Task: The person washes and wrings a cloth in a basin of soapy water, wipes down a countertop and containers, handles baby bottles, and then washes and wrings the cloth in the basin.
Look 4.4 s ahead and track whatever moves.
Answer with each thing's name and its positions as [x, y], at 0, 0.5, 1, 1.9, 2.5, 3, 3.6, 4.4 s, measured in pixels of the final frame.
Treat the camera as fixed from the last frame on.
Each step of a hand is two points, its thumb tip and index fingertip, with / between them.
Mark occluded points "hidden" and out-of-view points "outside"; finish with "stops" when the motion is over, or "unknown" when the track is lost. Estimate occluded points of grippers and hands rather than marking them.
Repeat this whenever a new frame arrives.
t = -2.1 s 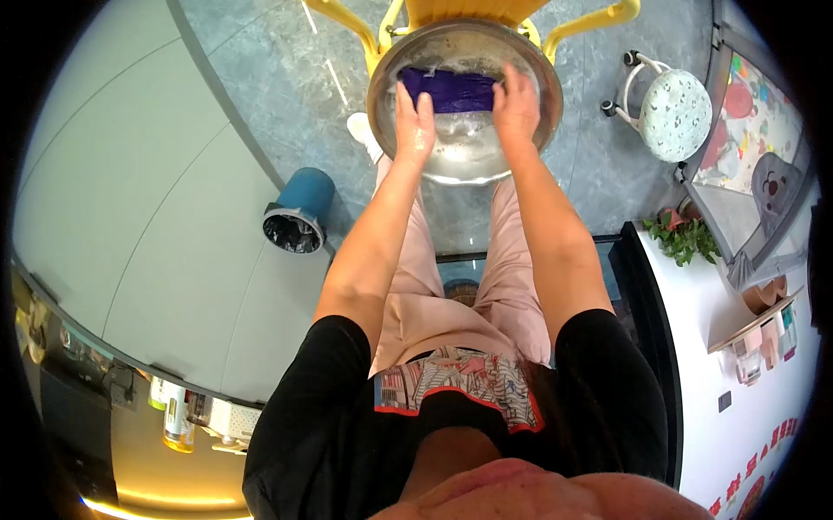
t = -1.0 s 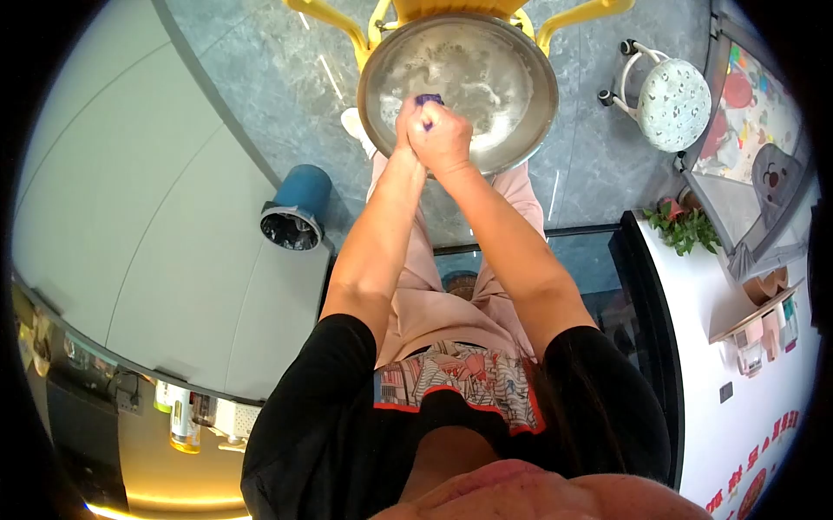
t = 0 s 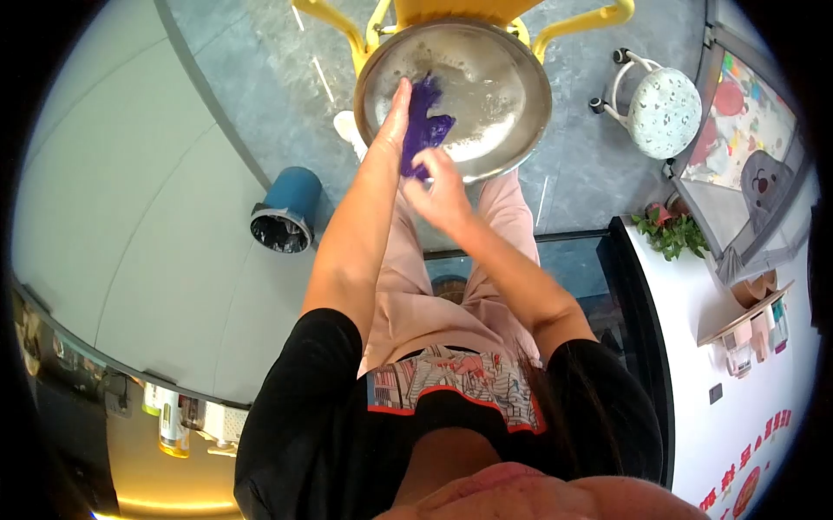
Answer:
purple cloth: [423, 126] [424, 109] [433, 90] [449, 158] [433, 160] hidden hidden [478, 166]
left hand: [409, 78]/[433, 84] [412, 96]/[430, 98] [407, 99]/[389, 89] [426, 153]/[447, 149] [438, 129]/[453, 142] [452, 173]/[470, 177] [490, 259]/[492, 254] [492, 240]/[510, 242]
right hand: [413, 182]/[416, 167] [419, 109]/[427, 115] [472, 93]/[481, 80] [472, 123]/[456, 117] [432, 194]/[413, 183] [457, 122]/[446, 119] [425, 183]/[419, 187] [461, 140]/[441, 157]

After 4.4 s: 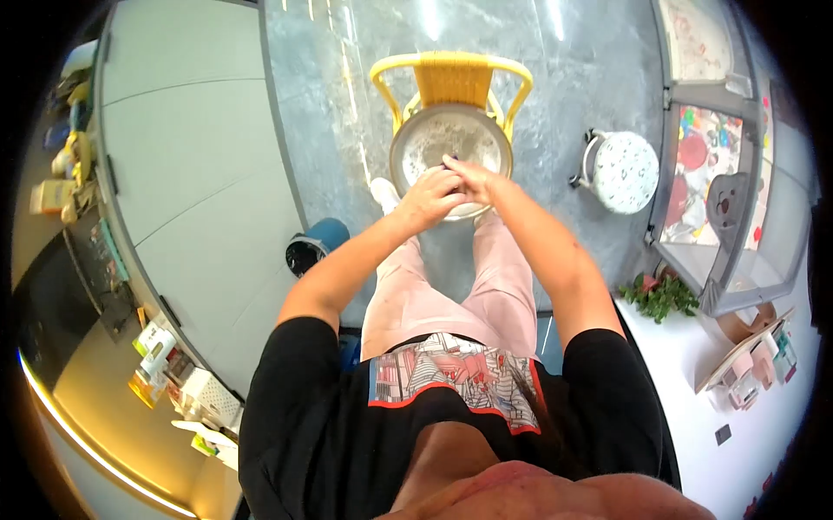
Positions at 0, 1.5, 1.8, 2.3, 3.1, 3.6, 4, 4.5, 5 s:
purple cloth: [449, 166] [347, 415] [345, 406] [323, 400] [372, 374] [370, 392] [360, 375] [347, 375] [373, 425]
left hand: [455, 205]/[463, 199] [326, 397]/[336, 373] [320, 445]/[311, 400] [308, 405]/[316, 387] [344, 388]/[328, 363] [329, 387]/[327, 380] [308, 374]/[311, 367] [341, 386]/[341, 363] [371, 478]/[361, 459]
right hand: [443, 157]/[433, 172] [335, 453]/[325, 440] [342, 391]/[340, 368] [337, 408]/[326, 392] [391, 352]/[374, 334] [419, 415]/[395, 391] [414, 372]/[423, 360] [372, 429]/[366, 409] [341, 377]/[327, 367]

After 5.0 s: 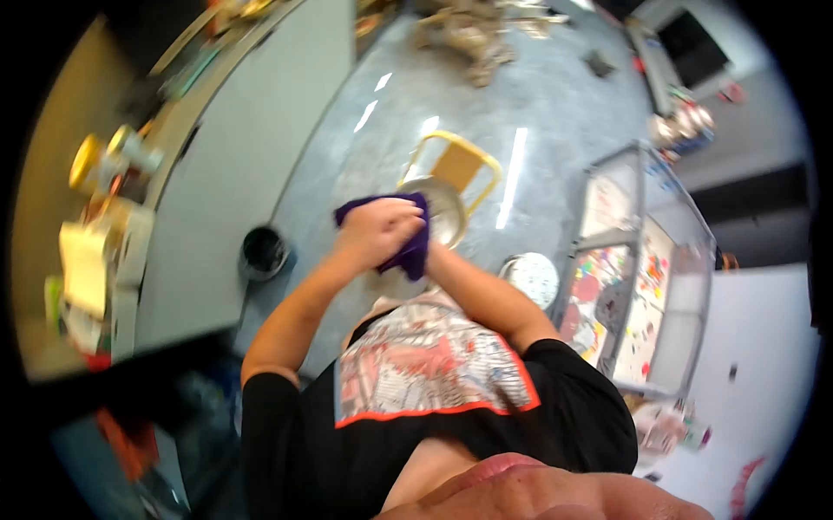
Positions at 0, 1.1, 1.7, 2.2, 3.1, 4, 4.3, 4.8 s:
purple cloth: [397, 235] [448, 211] [466, 212] [419, 218] [391, 238] [433, 226] [450, 245] [499, 239]
left hand: [418, 224]/[416, 208] [463, 209]/[470, 195] [483, 255]/[495, 220] [451, 204]/[466, 196] [381, 235]/[398, 234] [432, 205]/[453, 211] [468, 212]/[485, 223] [512, 218]/[525, 230]
right hand: [382, 205]/[363, 207] [477, 186]/[450, 183] [488, 199]/[464, 186] [474, 183]/[446, 166] [376, 218]/[365, 226] [420, 235]/[419, 229] [452, 228]/[454, 224] [521, 227]/[514, 227]

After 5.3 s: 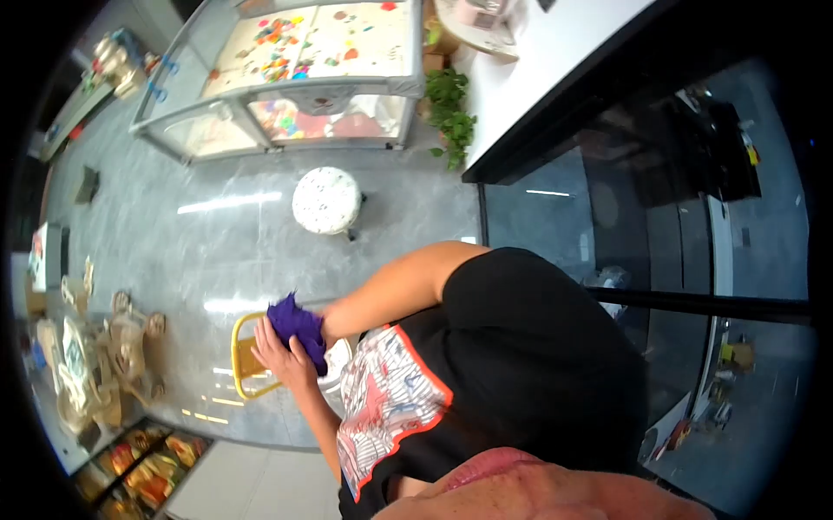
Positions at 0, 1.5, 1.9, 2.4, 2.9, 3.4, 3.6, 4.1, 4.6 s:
purple cloth: [298, 331] [212, 399] [233, 394] [252, 418] [349, 485] [375, 494] [362, 512] outside outside
left hand: [291, 338]/[263, 321] [218, 390]/[220, 394] [238, 381]/[229, 383] [336, 413]/[333, 410] [430, 417]/[430, 414] [445, 452]/[443, 448] [436, 480]/[433, 477] outside outside
right hand: [284, 343]/[284, 349] [210, 377]/[227, 386] [208, 389]/[236, 408] [267, 431]/[273, 431] [362, 492]/[361, 491] [389, 499]/[387, 500] [375, 518]/[372, 519] outside outside

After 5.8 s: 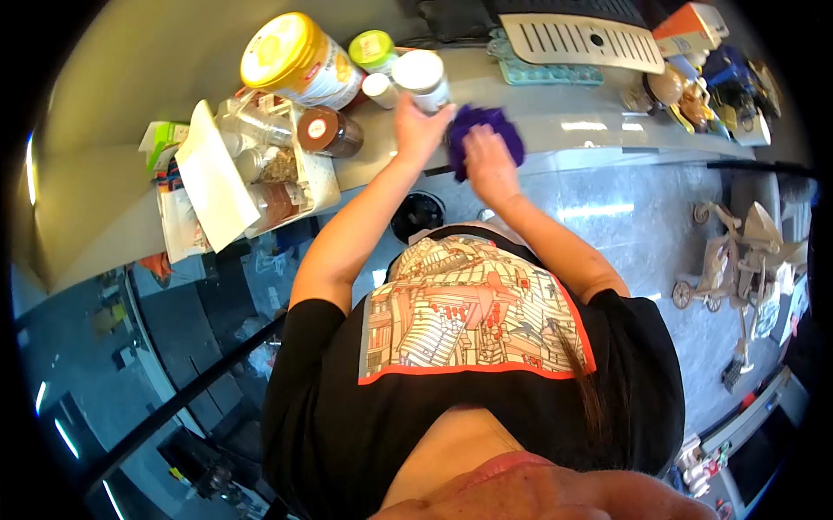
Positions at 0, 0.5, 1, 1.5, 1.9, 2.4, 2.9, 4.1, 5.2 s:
purple cloth: [485, 139] [409, 103] [420, 114] [411, 136] [416, 150] [391, 143] [358, 138] [511, 124] [481, 78]
tall white thermos: [423, 81] [467, 72] [467, 72] [467, 72] [467, 72] [467, 72] [467, 72] [467, 72] [368, 103]
small white bottle: [381, 90] [381, 90] [394, 87] [407, 85] stops
jar with brown lid: [329, 133] [329, 133] [329, 133] [329, 133] [329, 133] [327, 128] [320, 175] [329, 144] [329, 144]
left hand: [453, 108]/[426, 92] [474, 107]/[439, 80] [383, 93]/[381, 77] [399, 96]/[405, 71] [415, 90]/[417, 64] [343, 140]/[309, 109] [331, 192]/[283, 154] [442, 115]/[390, 61] [396, 99]/[337, 86]
right hand: [470, 161]/[471, 138] [405, 108]/[411, 83] [408, 120]/[410, 93] [383, 135]/[380, 112] [398, 167]/[388, 143] [375, 153]/[367, 129] [339, 147]/[330, 126] [496, 115]/[490, 88] [451, 70]/[463, 50]

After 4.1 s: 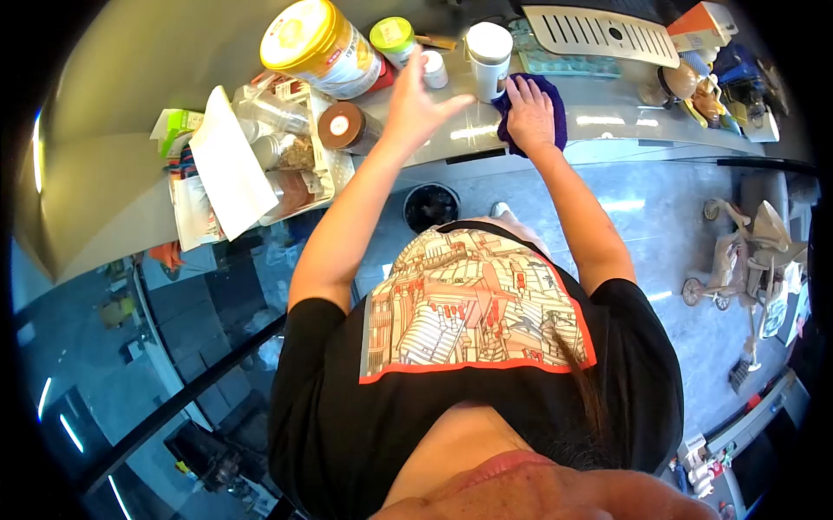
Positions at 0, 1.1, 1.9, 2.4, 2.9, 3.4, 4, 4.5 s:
purple cloth: [532, 113] [500, 68] [554, 125] [606, 118] [676, 139] [673, 130] [652, 92] [664, 99]
tall white thermos: [489, 61] [391, 88] stops
baby bottle with brown handles: [668, 83] [668, 83] [668, 83] [668, 83] [665, 81] [645, 97] [549, 101] [562, 108]
left hand: [466, 102]/[415, 47] [420, 85]/[360, 70] [470, 182]/[462, 152] [538, 161]/[535, 134] [672, 115]/[648, 64] [647, 129]/[632, 80] [558, 139]/[531, 94] [576, 150]/[544, 101]
right hand: [517, 105]/[510, 78] [471, 59]/[482, 40] [534, 124]/[542, 102] [590, 119]/[592, 100] [664, 145]/[667, 129] [662, 140]/[664, 122] [629, 75]/[631, 60] [608, 121]/[585, 110]

